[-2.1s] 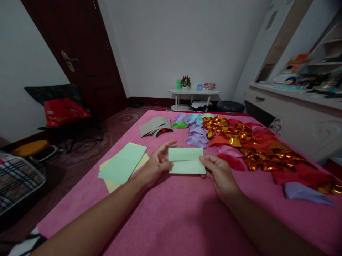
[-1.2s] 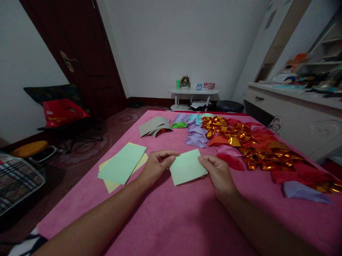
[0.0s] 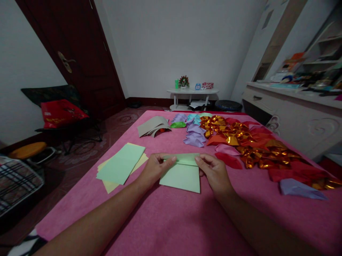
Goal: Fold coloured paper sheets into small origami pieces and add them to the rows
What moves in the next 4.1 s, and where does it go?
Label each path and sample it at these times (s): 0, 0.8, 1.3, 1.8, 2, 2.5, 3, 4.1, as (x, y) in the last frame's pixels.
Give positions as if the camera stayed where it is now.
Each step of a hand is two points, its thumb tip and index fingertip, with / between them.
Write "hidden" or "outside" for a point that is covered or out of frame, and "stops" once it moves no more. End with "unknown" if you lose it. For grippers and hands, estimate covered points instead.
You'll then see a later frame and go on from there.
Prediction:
light green folded paper sheet: (181, 173) (182, 170) (181, 172) (181, 172) (181, 172) (181, 165) stops
left hand: (178, 159)/(177, 165) (173, 160)/(169, 148) (170, 166)/(176, 166) (158, 184)/(176, 169) (161, 182)/(176, 169) (172, 183)/(176, 171) (173, 162)/(163, 171) (177, 170)/(174, 167)
right hand: (195, 157)/(195, 163) (194, 162)/(197, 163) (195, 166)/(189, 168) (206, 179)/(192, 173) (204, 183)/(193, 173) (192, 180)/(188, 169) (193, 165)/(202, 174) (191, 171)/(193, 172)

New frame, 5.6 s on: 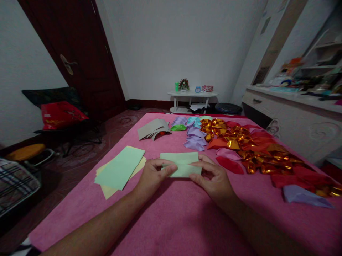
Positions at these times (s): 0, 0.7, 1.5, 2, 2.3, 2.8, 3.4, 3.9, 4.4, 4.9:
light green folded paper sheet: (180, 164) (182, 164) (184, 167) (182, 163) (181, 161) (181, 161) (183, 159) stops
left hand: (177, 167)/(176, 169) (177, 165)/(178, 174) (179, 173)/(179, 177) (176, 167)/(177, 170) (177, 167)/(176, 162) (174, 164)/(176, 166) (176, 165)/(175, 171) (176, 166)/(174, 174) (174, 163)/(175, 169) (172, 163)/(173, 170)
right hand: (190, 174)/(188, 168) (195, 165)/(194, 174) (191, 172)/(191, 160) (192, 171)/(195, 173) (191, 172)/(192, 173) (195, 168)/(199, 173) (198, 165)/(198, 167) (199, 164)/(201, 166) stops

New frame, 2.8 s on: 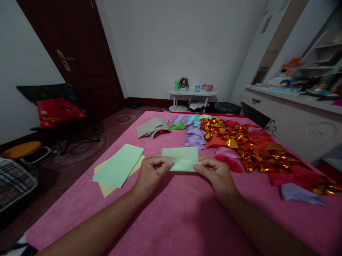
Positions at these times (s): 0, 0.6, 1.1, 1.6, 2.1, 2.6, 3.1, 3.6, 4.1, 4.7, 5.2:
light green folded paper sheet: (181, 159) (182, 158) (183, 157) (184, 157) (184, 157) (184, 159) (183, 160) (182, 165) stops
left hand: (173, 163)/(175, 164) (175, 164)/(174, 169) (175, 164)/(173, 172) (173, 161)/(174, 167) (172, 161)/(172, 168) (171, 161)/(169, 170) (172, 163)/(167, 171) (169, 170)/(171, 160) (176, 169)/(178, 174) (176, 175)/(177, 173) (180, 176)/(180, 171)
right hand: (194, 166)/(198, 171) (197, 163)/(198, 165) (199, 162)/(200, 165) (199, 162)/(201, 165) (199, 162)/(201, 165) (198, 162)/(200, 165) (197, 162)/(201, 167) stops

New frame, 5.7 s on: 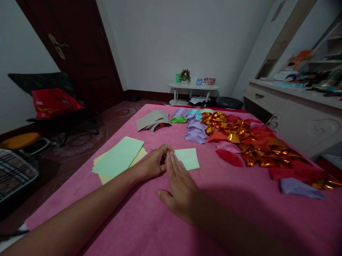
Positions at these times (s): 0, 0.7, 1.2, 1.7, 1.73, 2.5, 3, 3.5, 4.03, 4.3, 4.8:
light green folded paper sheet: (185, 159) (180, 160) (182, 158) (182, 166) (183, 166) (190, 168) (188, 160) (183, 157) (179, 174) (179, 174) (190, 172)
left hand: (173, 167)/(174, 156) (187, 184)/(188, 170) (181, 170)/(178, 168) (182, 165)/(179, 165) (182, 164)/(178, 165) (182, 164)/(175, 160) (179, 159)/(172, 154) (181, 157)/(183, 159) (180, 162)/(179, 157) (178, 163)/(178, 151) (184, 173)/(182, 169)
right hand: (161, 189)/(167, 158) (192, 187)/(193, 164) (190, 166)/(183, 165) (189, 164)/(183, 166) (189, 163)/(184, 167) (198, 153)/(195, 162) (197, 155)/(196, 154) (196, 165)/(187, 167) (192, 169)/(185, 174) (196, 176)/(186, 173) (195, 156)/(197, 160)

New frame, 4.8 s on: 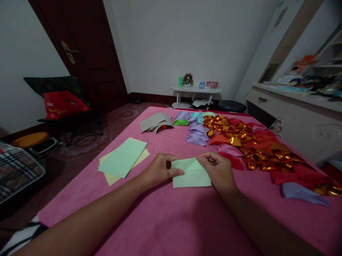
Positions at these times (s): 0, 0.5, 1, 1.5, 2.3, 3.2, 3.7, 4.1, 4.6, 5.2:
light green folded paper sheet: (191, 173) (194, 164) (192, 167) (181, 162) (185, 158) (185, 170) (186, 169) (175, 172) (168, 184) (183, 170)
left hand: (186, 173)/(184, 170) (176, 153)/(176, 149) (183, 168)/(185, 153) (173, 151)/(169, 162) (172, 153)/(169, 162) (176, 167)/(180, 159) (173, 150)/(176, 146) (178, 155)/(173, 143) (185, 171)/(185, 151) (182, 173)/(184, 174)
right hand: (196, 157)/(198, 162) (203, 152)/(204, 156) (200, 154)/(201, 157) (185, 180)/(186, 162) (203, 163)/(195, 165) (208, 156)/(204, 145) (196, 160)/(198, 155) (185, 173)/(184, 162) (186, 175)/(180, 176) (188, 174)/(186, 176)

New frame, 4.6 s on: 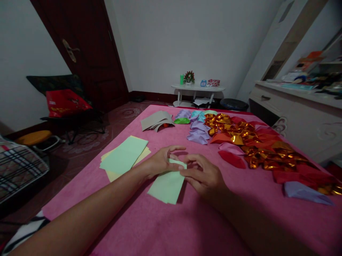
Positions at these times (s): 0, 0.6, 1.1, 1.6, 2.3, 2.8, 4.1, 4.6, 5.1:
light green folded paper sheet: (169, 182) (184, 168) (175, 175) (179, 176) stops
left hand: (186, 169)/(186, 150) (183, 172)/(185, 173) (174, 192)/(179, 188) (175, 190)/(184, 189) (181, 185)/(182, 190) (180, 186)/(177, 189) (180, 185)/(176, 190) (179, 185)/(175, 189) (177, 183)/(183, 187)
right hand: (187, 173)/(181, 174) (189, 172)/(187, 174) (193, 191)/(185, 187) (198, 195)/(192, 189) (201, 193)/(194, 196) (200, 193)/(194, 192) (192, 188)/(192, 192) (193, 187)/(195, 193) (193, 188)/(193, 191)

